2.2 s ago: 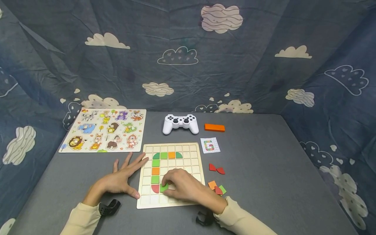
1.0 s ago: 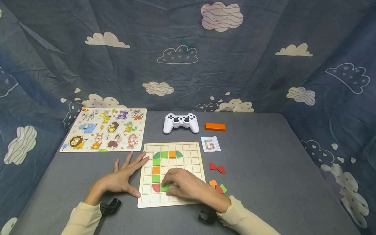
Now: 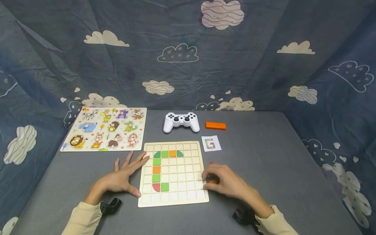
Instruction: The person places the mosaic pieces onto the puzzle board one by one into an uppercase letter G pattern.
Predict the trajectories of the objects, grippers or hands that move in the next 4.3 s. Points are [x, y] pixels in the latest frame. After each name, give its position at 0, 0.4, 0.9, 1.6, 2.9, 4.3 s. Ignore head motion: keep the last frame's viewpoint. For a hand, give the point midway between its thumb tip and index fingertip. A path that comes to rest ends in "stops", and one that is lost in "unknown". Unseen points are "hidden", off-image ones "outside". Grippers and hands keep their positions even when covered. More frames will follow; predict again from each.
orange square tile: [213, 182] [213, 182] [214, 183] [210, 181] [176, 185] [174, 186]
right hand: [209, 183] [215, 184] [216, 185] [213, 182] [179, 185] [177, 187]

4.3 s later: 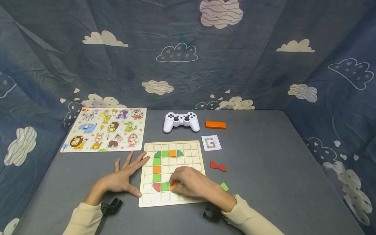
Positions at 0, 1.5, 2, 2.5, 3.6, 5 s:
red quarter-circle tile: [223, 168] [223, 168] [222, 168] [223, 167] [212, 171] [182, 181]
right hand: [177, 186] [214, 168] [224, 169] [226, 169] [214, 172] [187, 180]

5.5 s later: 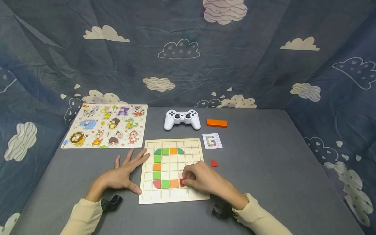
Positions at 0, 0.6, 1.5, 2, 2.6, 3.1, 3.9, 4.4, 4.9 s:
light green square tile: hidden hidden hidden hidden hidden hidden [225, 187] [223, 184] [222, 176]
right hand: [189, 181] [190, 183] [188, 181] [187, 182] [188, 181] [212, 178] [230, 188] [228, 186] [228, 178]

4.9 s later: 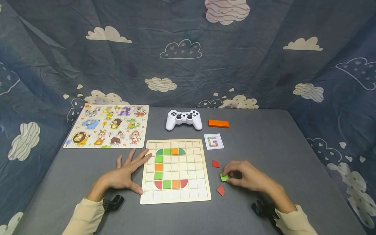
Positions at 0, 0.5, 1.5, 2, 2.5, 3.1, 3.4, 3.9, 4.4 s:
light green square tile: [224, 177] [212, 174] [185, 174] stops
right hand: [230, 179] [217, 175] [191, 175] [189, 175] [190, 175] [191, 173] [201, 170] [215, 165] [220, 164]

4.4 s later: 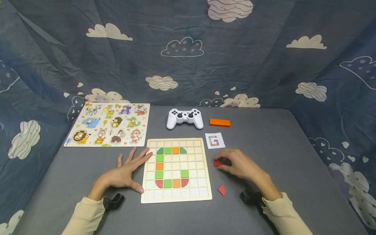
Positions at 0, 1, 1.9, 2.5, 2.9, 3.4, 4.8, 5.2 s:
red quarter-circle tile: [217, 163] [215, 161] [193, 160] [184, 164] stops
red quarter-circle tile: [222, 190] [222, 190] hidden hidden hidden hidden [221, 187] [219, 182]
right hand: [222, 163] [217, 162] [196, 161] [187, 164] [186, 164] [192, 164] [224, 189] [222, 183]

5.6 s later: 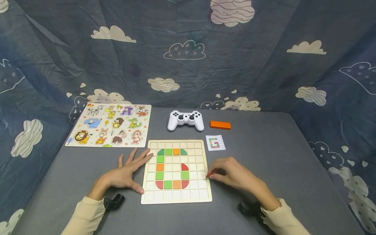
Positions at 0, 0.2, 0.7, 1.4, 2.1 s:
red quarter-circle tile: [210, 174] [204, 172] [189, 166] [177, 167] [176, 168]
right hand: [214, 176] [208, 173] [195, 168] [182, 167] [182, 168]

